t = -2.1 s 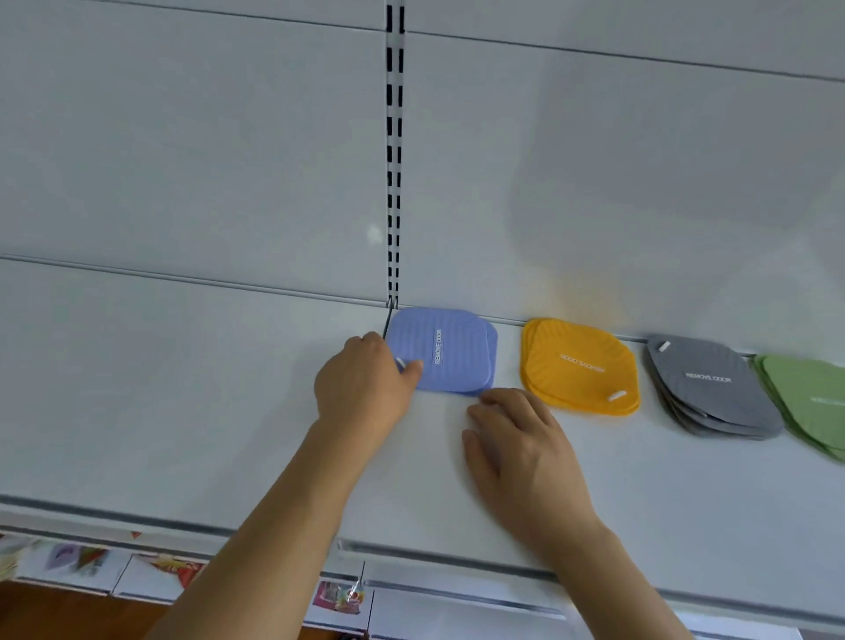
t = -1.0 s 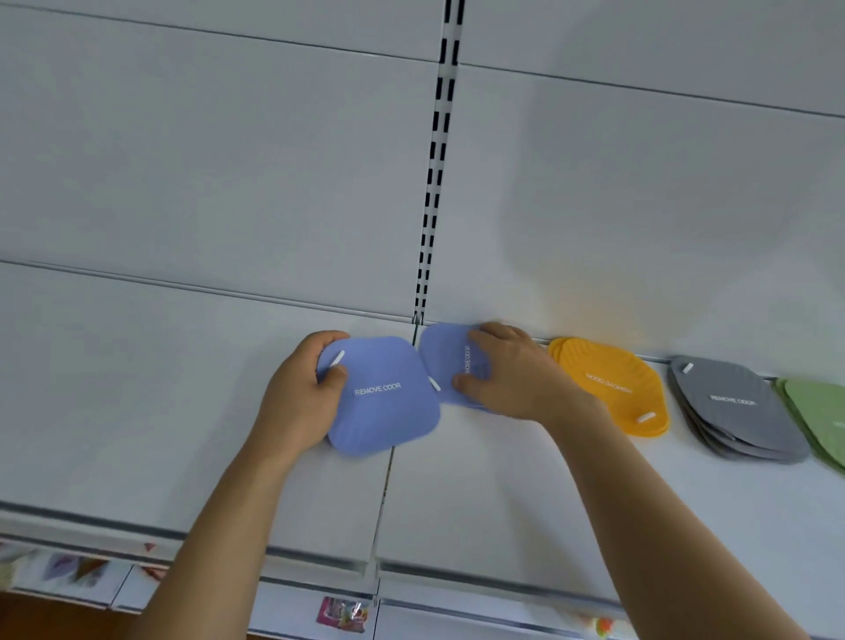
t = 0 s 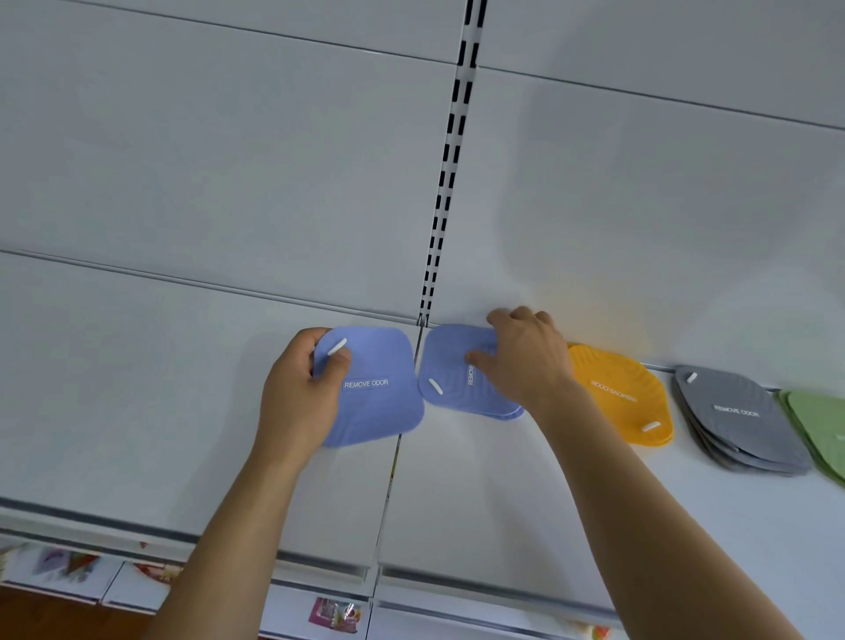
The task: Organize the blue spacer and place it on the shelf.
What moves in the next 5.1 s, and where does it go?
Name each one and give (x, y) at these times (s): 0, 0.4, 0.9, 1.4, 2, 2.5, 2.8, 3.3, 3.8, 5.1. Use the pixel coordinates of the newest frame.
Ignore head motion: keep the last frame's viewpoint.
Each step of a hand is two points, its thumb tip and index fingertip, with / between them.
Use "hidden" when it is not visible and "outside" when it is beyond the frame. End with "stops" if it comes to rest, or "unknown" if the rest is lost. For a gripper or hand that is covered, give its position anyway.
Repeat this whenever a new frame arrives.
blue square silicone spacer: (367, 385) (366, 383) (365, 384) (346, 374) hidden hidden hidden hidden hidden hidden
blue square silicone spacer: (469, 371) (472, 365) (478, 365) (415, 370) (403, 378) (368, 376) (364, 372) (381, 358) hidden (465, 340)
blue square silicone spacer: hidden hidden hidden (502, 367) (502, 367) (475, 372) (475, 369) (520, 356) (482, 404) (521, 410)
left hand: (336, 351)/(342, 346) (336, 345)/(341, 338) (336, 346)/(341, 340) (345, 335)/(370, 323) (362, 322)/(378, 331) (326, 322)/(341, 327) (318, 324)/(335, 329) (336, 310)/(360, 315) (448, 328)/(476, 331) (448, 345)/(474, 345)
right hand: (472, 352)/(494, 326) (510, 337)/(507, 340) (508, 349)/(503, 344) (445, 375)/(441, 366) (443, 385)/(440, 390) (472, 382)/(512, 367) (514, 372)/(515, 360) (565, 329)/(545, 313) (474, 357)/(469, 332) (547, 362)/(528, 359)

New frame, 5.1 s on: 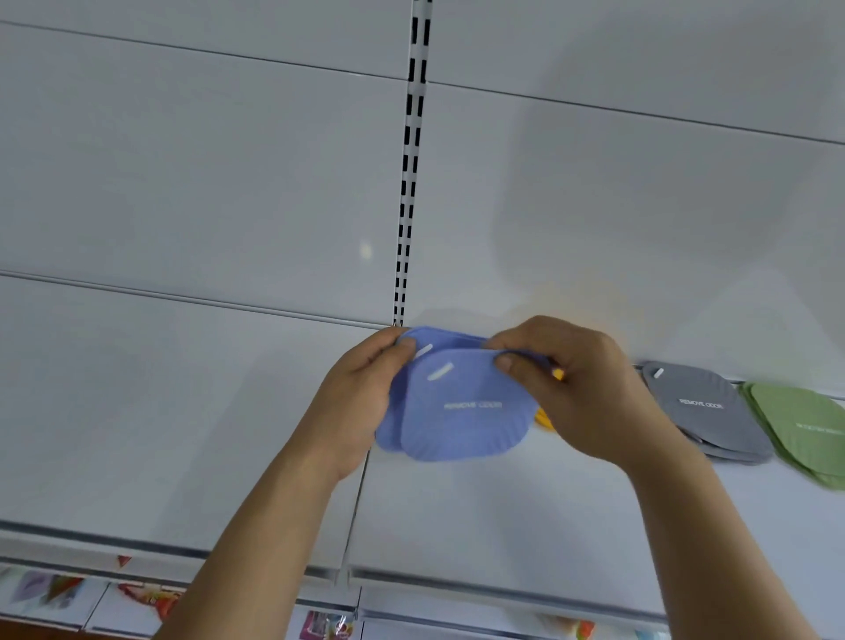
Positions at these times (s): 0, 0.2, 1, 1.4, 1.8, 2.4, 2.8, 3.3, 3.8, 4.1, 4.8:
blue square silicone spacer: (469, 404) (445, 406) (453, 388) (453, 393) (453, 377) (458, 371) (461, 370) (459, 367) (448, 370) stops
left hand: (412, 347)/(438, 347) (399, 350)/(436, 353) (424, 365)/(426, 342) (418, 388)/(421, 364) (419, 366)/(419, 349) (428, 375)/(422, 357) (421, 390)/(436, 354) (415, 380)/(419, 363) (406, 363)/(406, 342) (406, 364)/(407, 353) (432, 393)/(415, 388)
right hand: (507, 360)/(488, 357) (478, 364)/(465, 343) (480, 386)/(495, 380) (478, 399)/(494, 390) (481, 393)/(489, 384) (480, 388)/(493, 356) (480, 395)/(499, 364) (492, 396)/(495, 381) (487, 383)/(493, 357) (488, 385)/(492, 359) (468, 394)/(474, 403)

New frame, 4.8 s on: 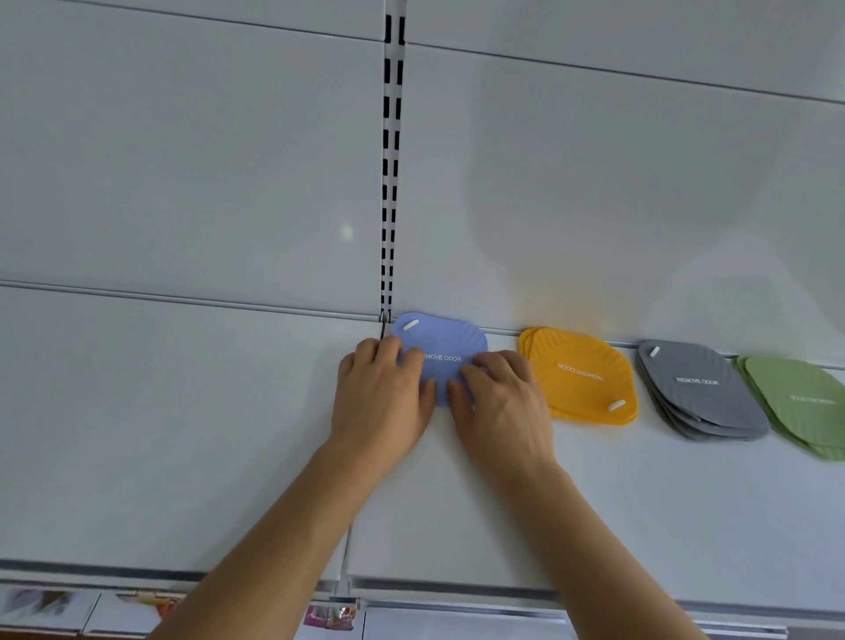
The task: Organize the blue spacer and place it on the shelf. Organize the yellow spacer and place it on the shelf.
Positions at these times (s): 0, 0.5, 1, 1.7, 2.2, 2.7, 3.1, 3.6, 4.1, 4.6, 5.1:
yellow square silicone spacer: (580, 373) (580, 373) (580, 373) (602, 371) (615, 440) (525, 412) (520, 410) (538, 377) hidden hidden hidden
yellow square silicone spacer: hidden hidden hidden hidden (670, 392) (670, 392) (663, 397) outside outside outside (774, 473)
left hand: (426, 386)/(407, 380) (487, 393)/(475, 380) (575, 435)/(553, 418) (573, 401)/(570, 342) (606, 409)/(599, 409) (508, 373)/(515, 363) (499, 368)/(507, 358) (518, 345)/(538, 340) (610, 376)/(591, 357) (590, 373)/(621, 389) (575, 366)/(570, 390)
right hand: (463, 384)/(469, 392) (569, 397)/(582, 383) (607, 423)/(612, 408) (661, 385)/(656, 358) (660, 414)/(663, 408) (618, 405)/(623, 392) (615, 402)/(619, 377) (732, 385)/(716, 386) (614, 398)/(628, 364) (615, 407)/(615, 360) (640, 371)/(639, 362)

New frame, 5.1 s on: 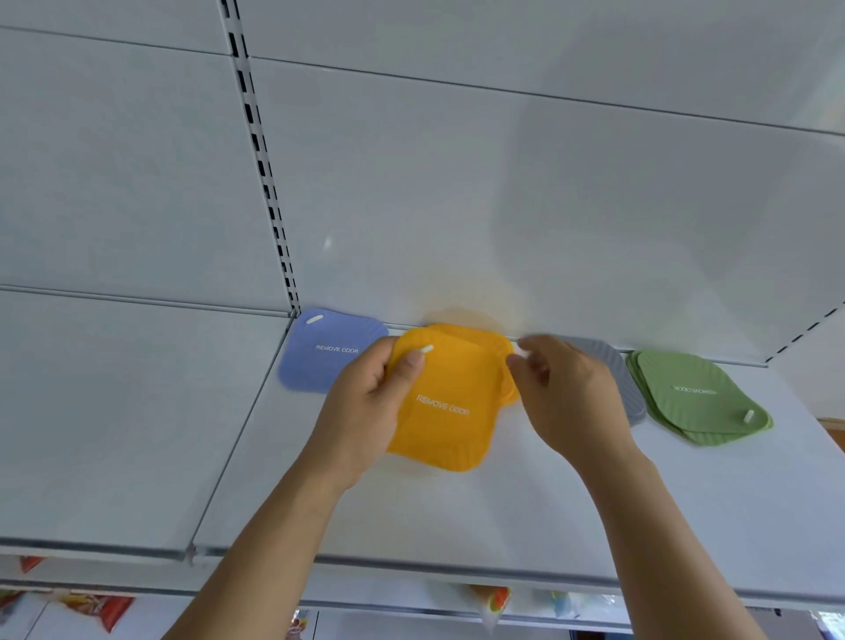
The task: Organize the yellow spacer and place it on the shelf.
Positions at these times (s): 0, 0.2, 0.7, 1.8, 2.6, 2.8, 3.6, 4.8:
yellow square silicone spacer: (442, 402) (421, 383) (393, 369) hidden hidden hidden hidden hidden
yellow square silicone spacer: (496, 354) (496, 354) (479, 355) (439, 397) (407, 372) (403, 375) (386, 363) hidden
yellow square silicone spacer: hidden hidden hidden hidden (485, 365) (485, 365) (471, 364) (434, 398)
left hand: (420, 346)/(427, 371) (391, 336)/(405, 347) (372, 327)/(387, 338) (403, 333)/(430, 332) (378, 320)/(395, 326) (373, 327)/(389, 334) (352, 312)/(366, 320) (393, 332)/(406, 327)
right hand: (513, 359)/(517, 351) (493, 386)/(522, 407) (510, 368)/(518, 367) (455, 345)/(443, 331) (492, 396)/(509, 396) (497, 401)/(512, 367) (496, 391)/(496, 369) (446, 348)/(437, 338)

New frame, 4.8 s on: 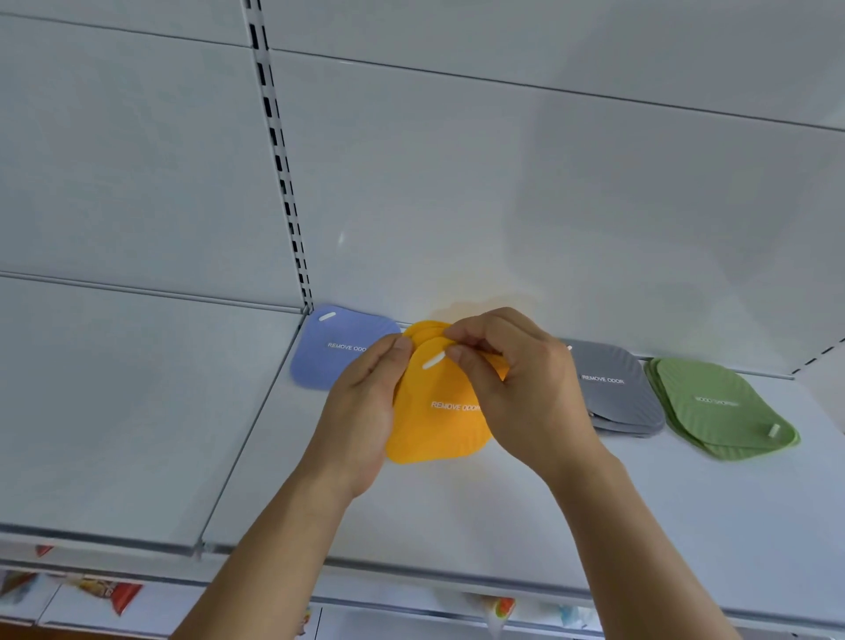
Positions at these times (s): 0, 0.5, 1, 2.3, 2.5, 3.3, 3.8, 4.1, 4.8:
yellow square silicone spacer: (446, 402) (452, 393) (400, 373) (400, 367) (413, 370) hidden hidden hidden hidden
yellow square silicone spacer: hidden hidden (482, 368) (503, 343) (524, 384) (448, 408) (459, 401) (485, 385) (482, 392)
left hand: (407, 334)/(420, 329) (439, 336)/(436, 334) (374, 319)/(379, 329) (373, 310)/(380, 318) (383, 317)/(394, 324) (410, 338)/(422, 326) (438, 356)/(444, 346) (470, 382)/(457, 345) (445, 396)/(455, 378)
right hand: (461, 352)/(451, 341) (490, 334)/(488, 328) (482, 393)/(508, 386) (541, 356)/(530, 337) (562, 351)/(522, 335) (458, 355)/(447, 333) (472, 388)/(496, 346) (497, 395)/(520, 386) (493, 413)/(512, 388)

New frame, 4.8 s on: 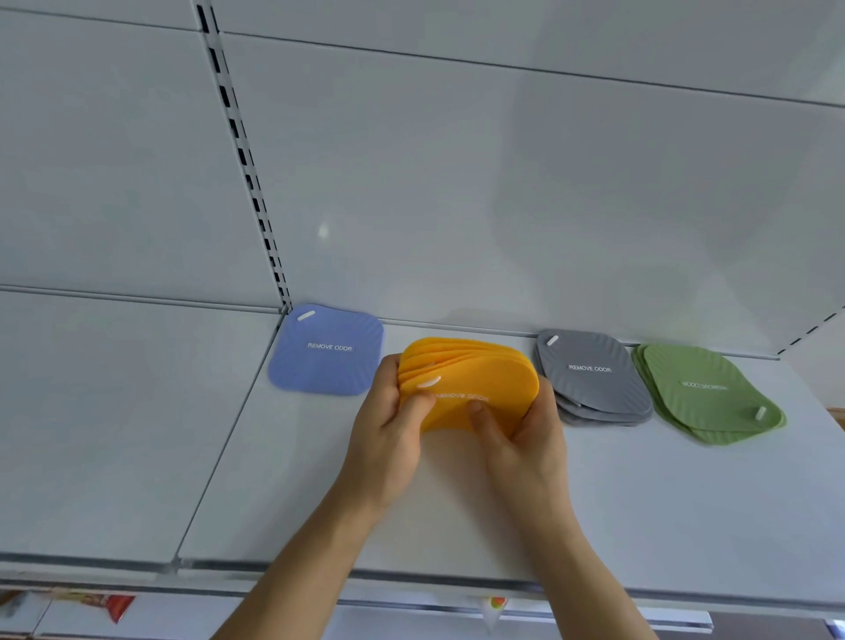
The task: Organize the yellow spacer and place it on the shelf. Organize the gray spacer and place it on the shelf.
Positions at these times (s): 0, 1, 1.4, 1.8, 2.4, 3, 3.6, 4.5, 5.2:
yellow square silicone spacer: (466, 388) (466, 381) (469, 378) (448, 349) (443, 356) (441, 356) (441, 354) (447, 358) (447, 358)
gray square silicone spacer: (591, 371) (591, 371) (591, 371) (591, 371) (591, 371) (591, 371) (591, 371) (591, 371) (608, 375)
left hand: (428, 394)/(438, 375) (428, 392)/(436, 372) (424, 390)/(428, 382) (412, 349)/(391, 322) (398, 360)/(396, 360) (430, 404)/(417, 378) (427, 398)/(415, 379) (549, 455)/(544, 434) (592, 410)/(580, 413)
right hand: (478, 408)/(496, 382) (487, 411)/(493, 393) (498, 405)/(498, 399) (481, 369)/(485, 354) (478, 375)/(487, 349) (457, 410)/(475, 384) (472, 406)/(478, 385) (613, 463)/(607, 449) (635, 407)/(625, 410)

